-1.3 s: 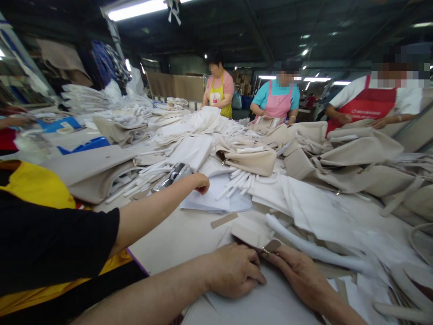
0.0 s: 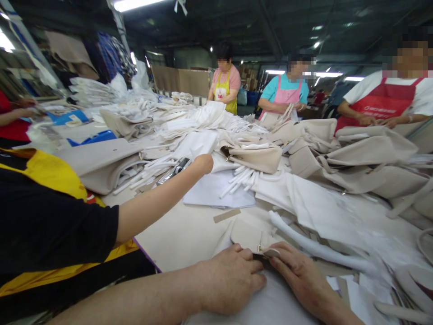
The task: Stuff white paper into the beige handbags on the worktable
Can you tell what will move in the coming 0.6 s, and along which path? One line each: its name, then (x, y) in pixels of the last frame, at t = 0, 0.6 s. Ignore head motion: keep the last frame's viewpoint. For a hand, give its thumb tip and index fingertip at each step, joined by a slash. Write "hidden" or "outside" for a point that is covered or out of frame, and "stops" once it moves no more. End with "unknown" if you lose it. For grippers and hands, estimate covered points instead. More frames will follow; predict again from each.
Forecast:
left hand: (256, 294)/(261, 287) (252, 311)/(260, 297)
right hand: (270, 259)/(262, 261) (267, 266)/(262, 272)

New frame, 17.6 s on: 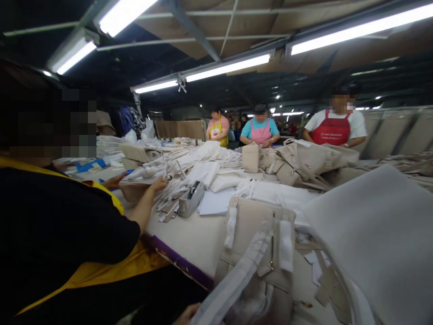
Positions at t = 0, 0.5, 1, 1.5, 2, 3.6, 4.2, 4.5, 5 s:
beige handbag with zipper: (257, 253) (257, 253) (257, 253) (257, 209) (259, 206) (262, 214) (265, 215) (265, 214) (269, 211)
white foam sheet: hidden hidden (279, 268) (259, 250) (261, 245) (254, 242) (260, 253) (259, 252) (259, 246)

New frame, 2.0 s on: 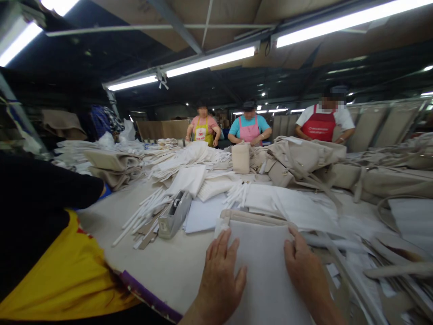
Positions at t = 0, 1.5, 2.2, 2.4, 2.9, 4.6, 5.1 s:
white foam sheet: (260, 271) (251, 269) (257, 284) (256, 288) (255, 282) (255, 259) (255, 259)
beige strap in white wrapping: outside outside outside outside outside (214, 282) (216, 287)
left hand: (239, 266)/(239, 240) (207, 263)/(208, 272) (215, 264)/(217, 275) (202, 279)/(206, 277) outside outside unknown

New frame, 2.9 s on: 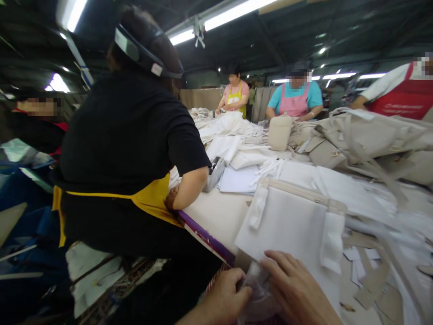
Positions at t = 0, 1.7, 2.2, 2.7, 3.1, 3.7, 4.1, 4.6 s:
white foam sheet: (291, 235) (294, 219) stops
beige strap in white wrapping: (256, 284) (256, 224) (257, 228) (258, 232) (262, 227) (262, 232) (263, 243) (268, 248)
left hand: (251, 289)/(250, 290) (242, 258)/(248, 257) unknown
right hand: (278, 278)/(261, 264) (271, 271)/(258, 240) unknown

